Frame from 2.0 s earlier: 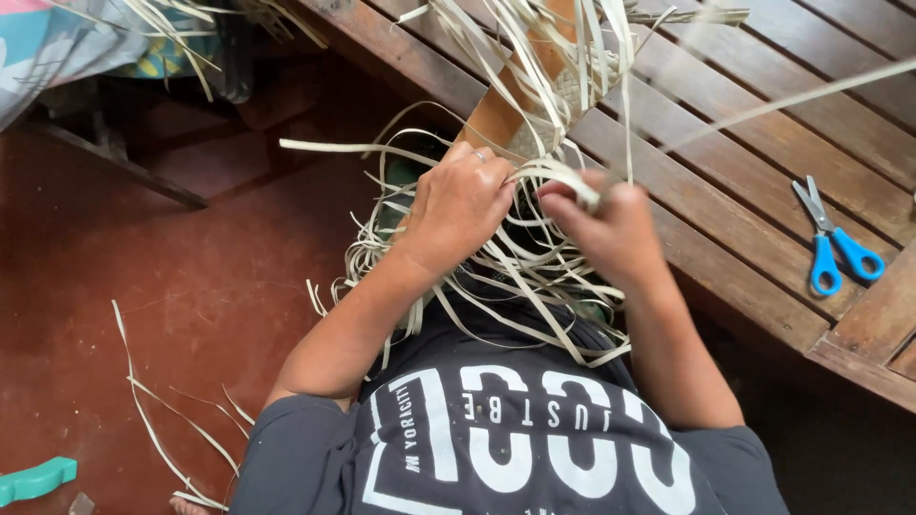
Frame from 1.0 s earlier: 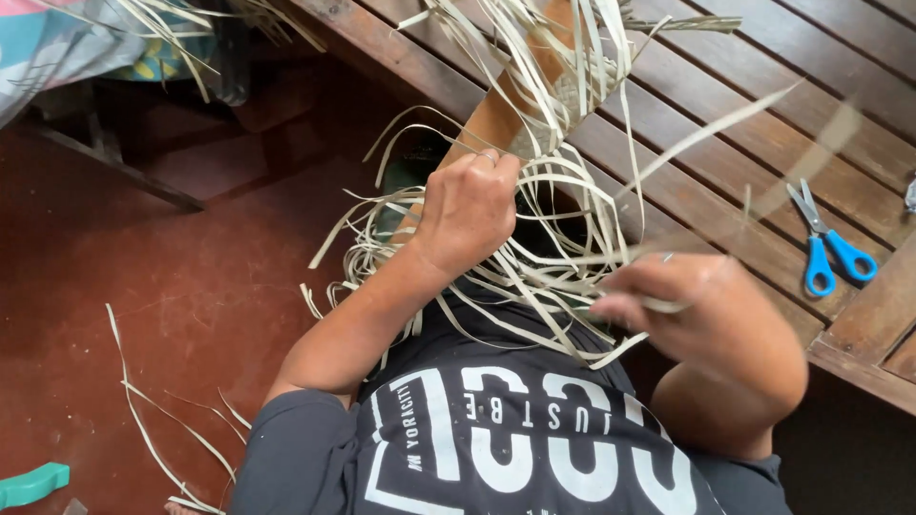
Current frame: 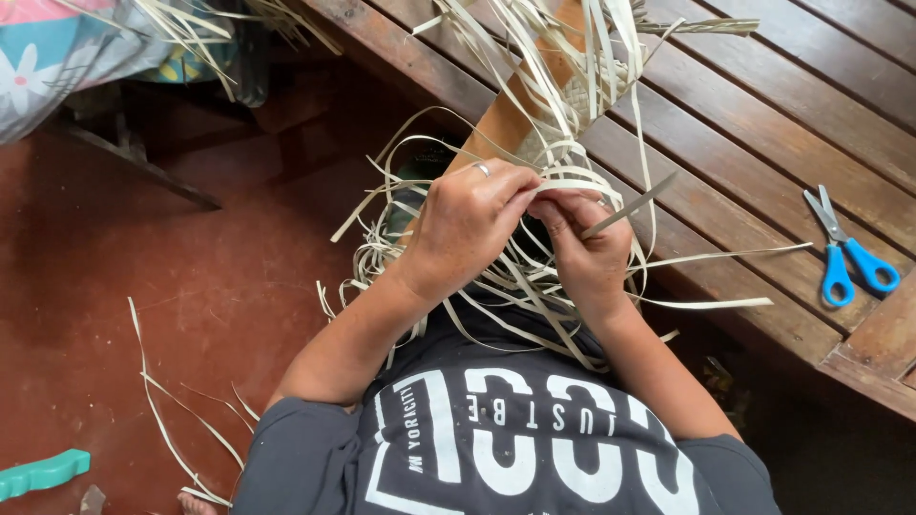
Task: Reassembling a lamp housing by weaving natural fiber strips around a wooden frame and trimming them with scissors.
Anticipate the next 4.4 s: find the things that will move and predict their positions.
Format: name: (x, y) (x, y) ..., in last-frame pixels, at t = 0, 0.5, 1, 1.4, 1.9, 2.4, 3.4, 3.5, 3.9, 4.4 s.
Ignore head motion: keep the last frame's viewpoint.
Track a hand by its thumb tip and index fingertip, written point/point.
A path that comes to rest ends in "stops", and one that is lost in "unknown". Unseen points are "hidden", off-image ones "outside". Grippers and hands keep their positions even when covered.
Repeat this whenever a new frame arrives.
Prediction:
woven palm fiber piece with loose strips: (527, 180) (533, 178) (532, 178) (523, 185) (530, 173) (534, 167) (512, 181) (513, 183) (504, 180) (514, 185)
left hand: (531, 188)/(536, 188) (529, 190)/(535, 191) (510, 169)/(518, 172) (407, 122)/(369, 61) (515, 195)/(496, 203) (528, 173)/(519, 192) (489, 187)/(489, 162) (483, 182)/(483, 170) (516, 255)/(544, 258) (525, 218)/(525, 201)
right hand: (535, 197)/(534, 195) (532, 193)/(533, 200) (529, 199)/(531, 197) (533, 191)/(529, 189) (551, 203)/(551, 191) (716, 327)/(620, 335) (546, 168)/(539, 160) (541, 163)/(528, 164) (514, 156)/(526, 162) (485, 233)/(497, 196)

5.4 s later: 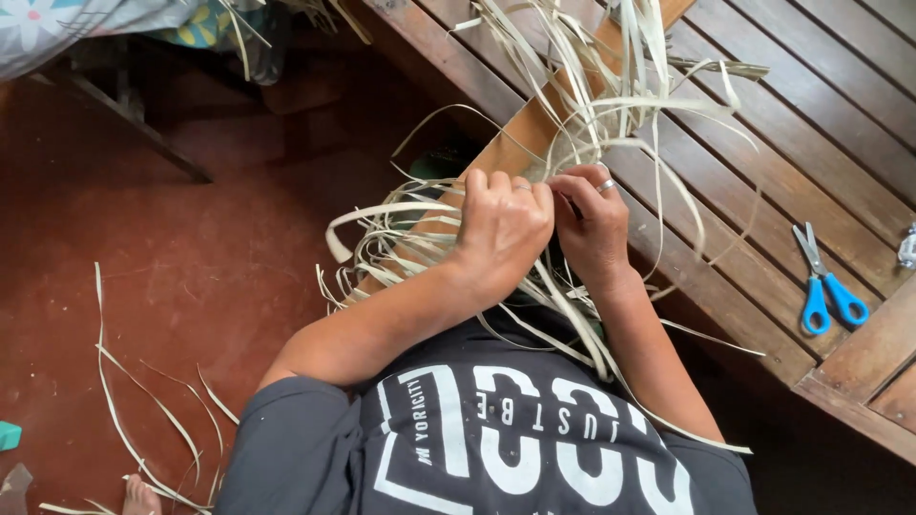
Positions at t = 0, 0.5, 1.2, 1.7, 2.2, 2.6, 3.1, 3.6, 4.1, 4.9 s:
woven palm fiber piece with loose strips: (541, 179) (529, 195) (537, 182) (545, 185) (543, 182) (547, 178) (546, 183) (539, 185) (549, 180) (558, 177)
left hand: (520, 199)/(525, 204) (421, 148)/(421, 147) (536, 189)/(515, 197) (536, 203)/(527, 204) (530, 201)/(521, 209) (535, 204)/(526, 209) (533, 205)/(521, 211) (488, 183)/(504, 193) (534, 200)/(526, 202) (543, 200)/(548, 198)
right hand: (553, 186)/(545, 183) (544, 195)/(545, 196) (565, 207)/(557, 201) (566, 198)/(558, 205) (551, 215)/(551, 216) (545, 193)/(552, 176) (537, 238)/(534, 230) (530, 230)/(528, 226) (586, 211)/(582, 214) (551, 192)/(557, 182)

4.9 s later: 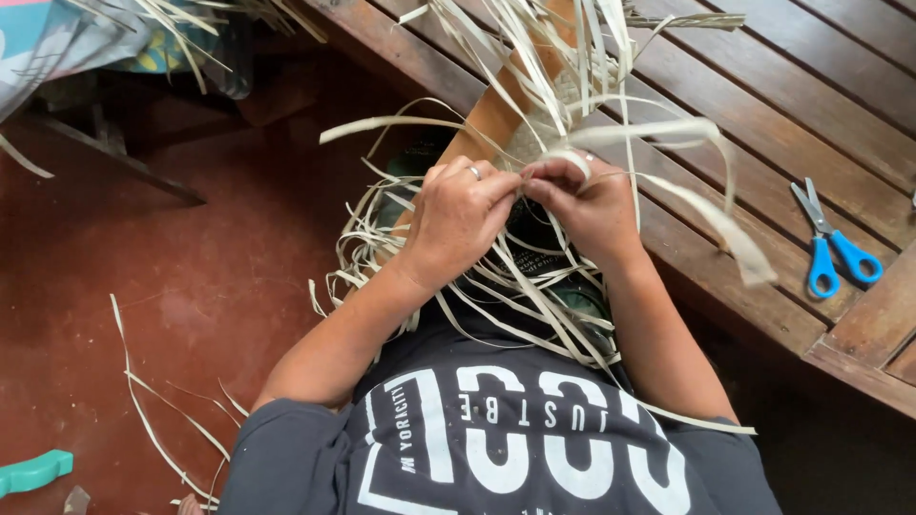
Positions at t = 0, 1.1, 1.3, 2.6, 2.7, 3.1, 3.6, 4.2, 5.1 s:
woven palm fiber piece with loose strips: (524, 166) (528, 164) (524, 166) (532, 162) (531, 161) (532, 160) (541, 161) (521, 175) (506, 190)
left hand: (511, 192)/(516, 190) (516, 188)/(511, 191) (512, 187)/(507, 189) (519, 178)/(504, 186) (520, 178)/(503, 187) (522, 187)/(516, 195) (521, 174)/(521, 178) (377, 46)/(407, 56) (415, 168)/(425, 174)
right hand: (519, 183)/(523, 171) (535, 191)/(535, 190) (570, 211)/(575, 198) (530, 201)/(534, 186) (516, 206)/(524, 190) (543, 183)/(541, 173) (560, 313)/(557, 295) (551, 247)/(575, 264) (528, 206)/(543, 120)

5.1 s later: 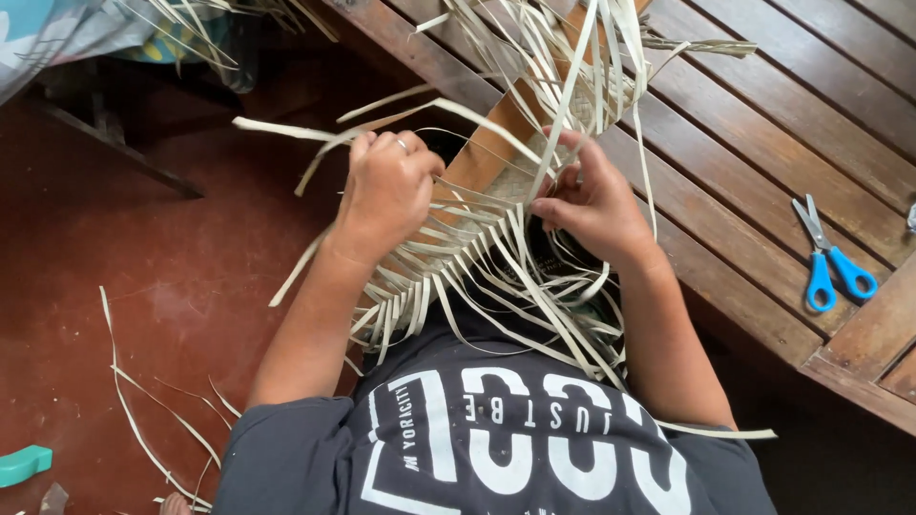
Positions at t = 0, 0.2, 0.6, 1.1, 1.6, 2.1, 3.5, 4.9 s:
left hand: (426, 169)/(435, 175) (476, 152)/(486, 152) (485, 154)/(476, 158) (538, 233)/(537, 236) (560, 247)/(561, 242) (522, 292)/(534, 283) (524, 201)/(526, 202) (509, 205)/(509, 213)
right hand: (537, 211)/(556, 127) (566, 180)/(554, 148) (534, 171)/(523, 152) (539, 147)/(530, 139) (514, 154)/(524, 152) (452, 251)/(414, 240) (513, 167)/(520, 153) (518, 247)/(517, 243)

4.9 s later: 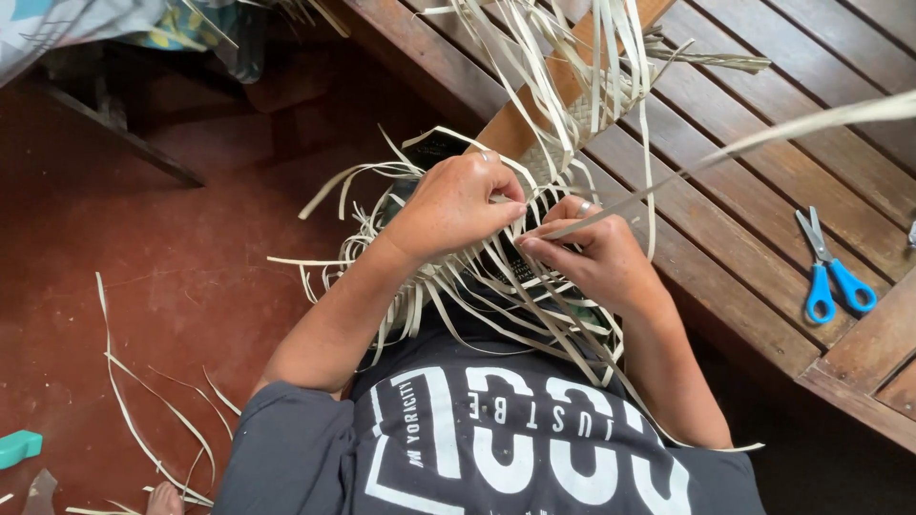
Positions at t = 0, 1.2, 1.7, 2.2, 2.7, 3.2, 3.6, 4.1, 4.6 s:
woven palm fiber piece with loose strips: (530, 180) (535, 175) (536, 172) (540, 166) (542, 167) (544, 164) (545, 164) (548, 164) (558, 164)
left hand: (516, 206)/(516, 214) (515, 194)/(513, 190) (514, 194)/(510, 196) (524, 193)/(516, 197) (529, 192)/(516, 191) (524, 188)/(522, 190) (530, 187)/(523, 195) (544, 188)/(533, 200) (533, 177)/(533, 187)
right hand: (525, 248)/(523, 245) (602, 194)/(599, 203) (531, 216)/(540, 214) (556, 206)/(562, 214) (596, 199)/(613, 188) (546, 203)/(558, 209) (579, 198)/(585, 204) (562, 177)/(560, 179) (615, 341)/(610, 315)

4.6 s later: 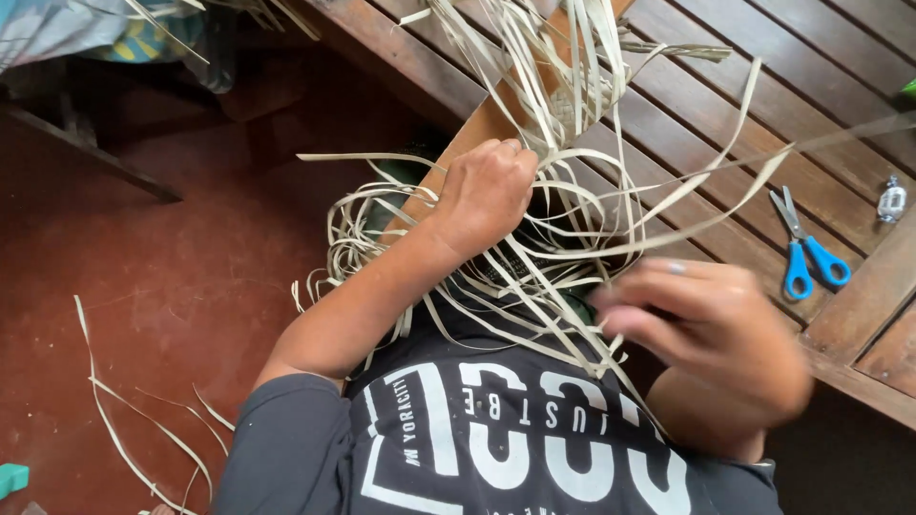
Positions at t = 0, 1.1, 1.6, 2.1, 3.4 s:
woven palm fiber piece with loose strips: (538, 160) (499, 195) (510, 190) (501, 173) (513, 167)
left hand: (515, 174)/(516, 184) (479, 197)/(472, 200) (528, 216)/(502, 188) (486, 181)/(488, 170) (556, 232)/(555, 198)
right hand: (604, 333)/(597, 308) (515, 196)/(538, 120) (527, 148)/(559, 57) (546, 158)/(544, 142) (543, 140)/(553, 143)

